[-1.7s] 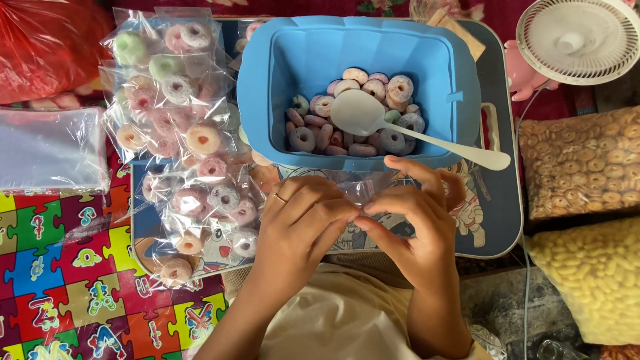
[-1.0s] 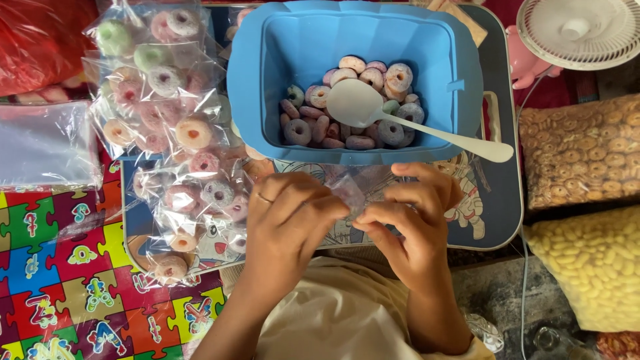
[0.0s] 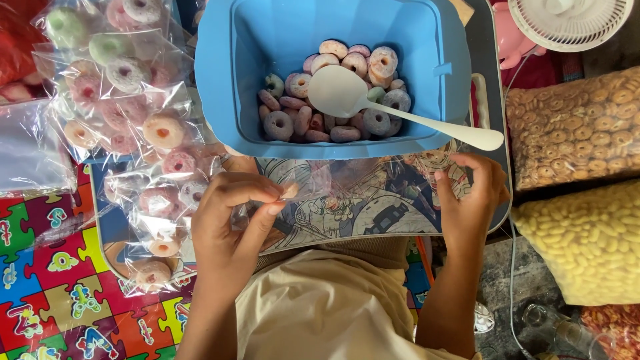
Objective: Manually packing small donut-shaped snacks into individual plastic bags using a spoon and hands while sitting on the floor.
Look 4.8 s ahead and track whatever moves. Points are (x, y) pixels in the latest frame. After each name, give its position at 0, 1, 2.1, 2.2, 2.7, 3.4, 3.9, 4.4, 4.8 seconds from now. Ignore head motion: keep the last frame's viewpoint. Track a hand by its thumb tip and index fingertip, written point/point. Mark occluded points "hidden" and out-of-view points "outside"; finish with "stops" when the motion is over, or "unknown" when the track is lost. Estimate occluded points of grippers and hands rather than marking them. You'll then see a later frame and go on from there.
clear bag with peach donut snack: (294, 186) (335, 193) (337, 187) (333, 180) (331, 221) (254, 194) (97, 63) (100, 56) (100, 56)
left hand: (276, 199)/(270, 197) (315, 208)/(312, 205) (311, 191)/(317, 183) (302, 184)/(314, 186) (292, 215)/(301, 221) (245, 216)/(214, 180) (107, 66)/outside (58, 155)/outside (232, 208)/(215, 188)
right hand: (437, 174)/(451, 165) (367, 195)/(369, 193) (353, 188)/(360, 180) (353, 183)/(353, 183) (353, 204)/(356, 207) (383, 230)/(393, 185) (422, 198)/(426, 171) (329, 186)/(332, 172) (342, 168)/(342, 165)

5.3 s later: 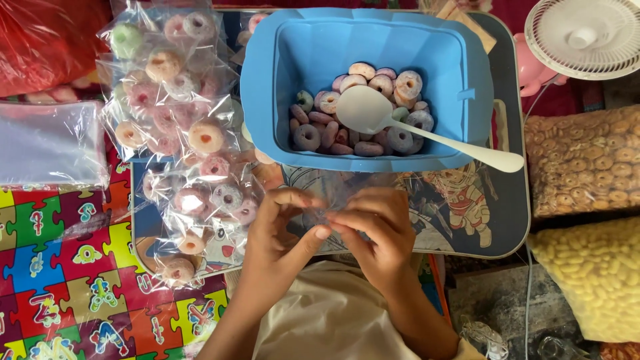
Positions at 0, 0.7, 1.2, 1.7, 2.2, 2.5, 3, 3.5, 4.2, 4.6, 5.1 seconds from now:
white plastic spoon: (410, 129) (410, 129) (410, 129) (410, 129) (410, 129) (410, 129) (410, 129) (414, 90) (410, 56) (434, 57) (462, 79)
small clear plastic bag: (322, 212) (339, 195) (336, 198) (341, 218) (335, 210) (341, 218) (306, 217) (117, 239) (205, 187) (281, 124) (316, 85)
peach donut snack: hidden hidden hidden hidden hidden hidden hidden hidden (360, 77) (372, 77) (375, 80)
left hand: (323, 227)/(310, 209) (328, 219)/(324, 198) (332, 219)/(328, 220) (332, 240)/(333, 206) (332, 225)/(327, 227) (325, 228)/(335, 234) (268, 208)/(268, 211) (75, 231)/(77, 232) (172, 192)/(186, 178) (261, 120)/(281, 99) (304, 77)/(322, 56)
right hand: (331, 217)/(333, 215) (334, 224)/(347, 208) (333, 238)/(342, 218) (354, 232)/(348, 227) (326, 238)/(336, 229) (356, 231)/(357, 231) (486, 198)/(513, 149) (442, 126)/(434, 117) (488, 25)/(470, 32) (536, 30)/(514, 35) (608, 78)/(577, 77)

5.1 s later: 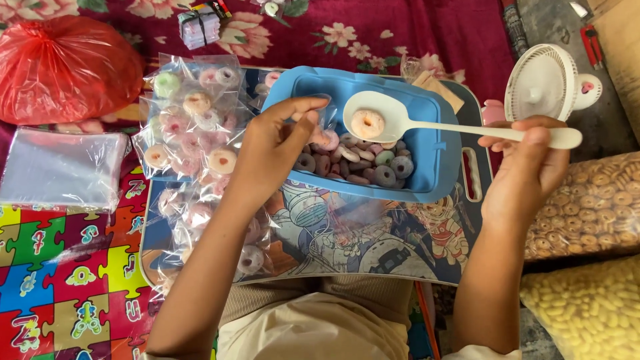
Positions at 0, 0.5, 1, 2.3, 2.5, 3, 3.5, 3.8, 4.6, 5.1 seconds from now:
white plastic spoon: (435, 126) (434, 133) (417, 123) (444, 131) (401, 154) (386, 145) stops
small clear plastic bag: (322, 122) (346, 121) (357, 116) (326, 113) (326, 119) (375, 173) (376, 207) (378, 207) (362, 207) (362, 210)
peach donut snack: (368, 124) (362, 128) (361, 109) (326, 134) (324, 138) (343, 175) (365, 218) hidden hidden hidden
left hand: (314, 115)/(328, 102) (351, 118)/(357, 104) (359, 106)/(363, 96) (327, 105)/(326, 80) (324, 115)/(321, 88) (383, 188)/(376, 133) (351, 201)/(352, 199) (361, 223)/(370, 226) (363, 222)/(357, 208) (361, 221)/(351, 205)
right hand: (537, 127)/(518, 127) (510, 132)/(506, 129) (425, 149)/(448, 129) (502, 149)/(512, 144) (440, 166)/(448, 159) (389, 188)/(415, 174) (399, 220)/(419, 206) (441, 216)/(429, 206) (367, 233)/(368, 229) (368, 230)/(374, 235)

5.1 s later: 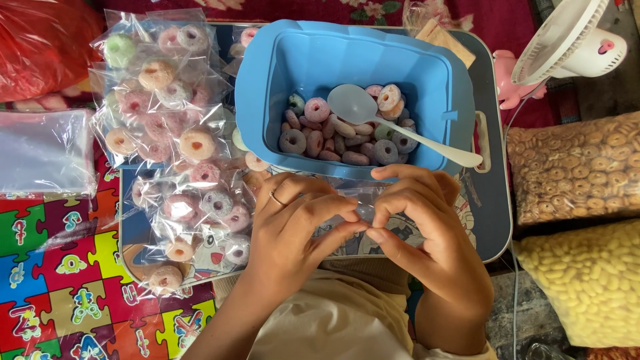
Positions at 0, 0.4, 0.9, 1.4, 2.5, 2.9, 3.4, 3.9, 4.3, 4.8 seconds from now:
small clear plastic bag: (364, 205) (361, 206) (364, 199) (303, 189) (362, 201) (357, 196) (353, 200) (350, 198) (360, 210) (354, 217)
peach donut snack: hidden hidden hidden (293, 189) (358, 209) (355, 196) (353, 208) (349, 205) (361, 219) (354, 222)
left hand: (364, 218)/(351, 202) (366, 221)/(345, 200) (363, 214)/(365, 215) (282, 196)/(282, 196) (342, 213)/(341, 210) (328, 201)/(333, 201) (327, 203)/(336, 198) (322, 196)/(330, 200) (331, 207)/(336, 202) (347, 236)/(338, 186)
right hand: (372, 228)/(378, 231) (369, 237)/(373, 231) (374, 228)/(379, 230) (489, 197)/(495, 198) (391, 204)/(384, 202) (393, 201)/(392, 201) (386, 199)/(377, 195) (373, 196)/(373, 197) (384, 193)/(385, 200) (391, 212)/(394, 200)

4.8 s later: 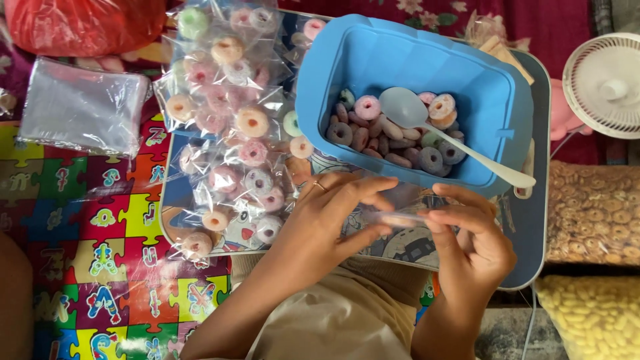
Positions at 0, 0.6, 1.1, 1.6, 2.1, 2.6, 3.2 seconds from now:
small clear plastic bag: (398, 215) (185, 11) outside hidden hidden hidden hidden
peach donut snack: (398, 220) (298, 97) outside hidden hidden hidden hidden
small clear plastic bag: hidden hidden hidden hidden hidden (373, 206) (387, 219)
left hand: (389, 232)/(391, 181) (187, 11)/(180, 5) (206, 30)/(204, 25) (200, 54)/(183, 25) (243, 104)/(223, 72) (357, 252)/(371, 202) (365, 228)/(375, 200)
right hand: (434, 217)/(439, 206) (504, 232)/(540, 190) (490, 238)/(504, 209) (426, 235)/(427, 224) (376, 212)/(383, 196) (377, 220)/(377, 214) (406, 226)/(419, 205)

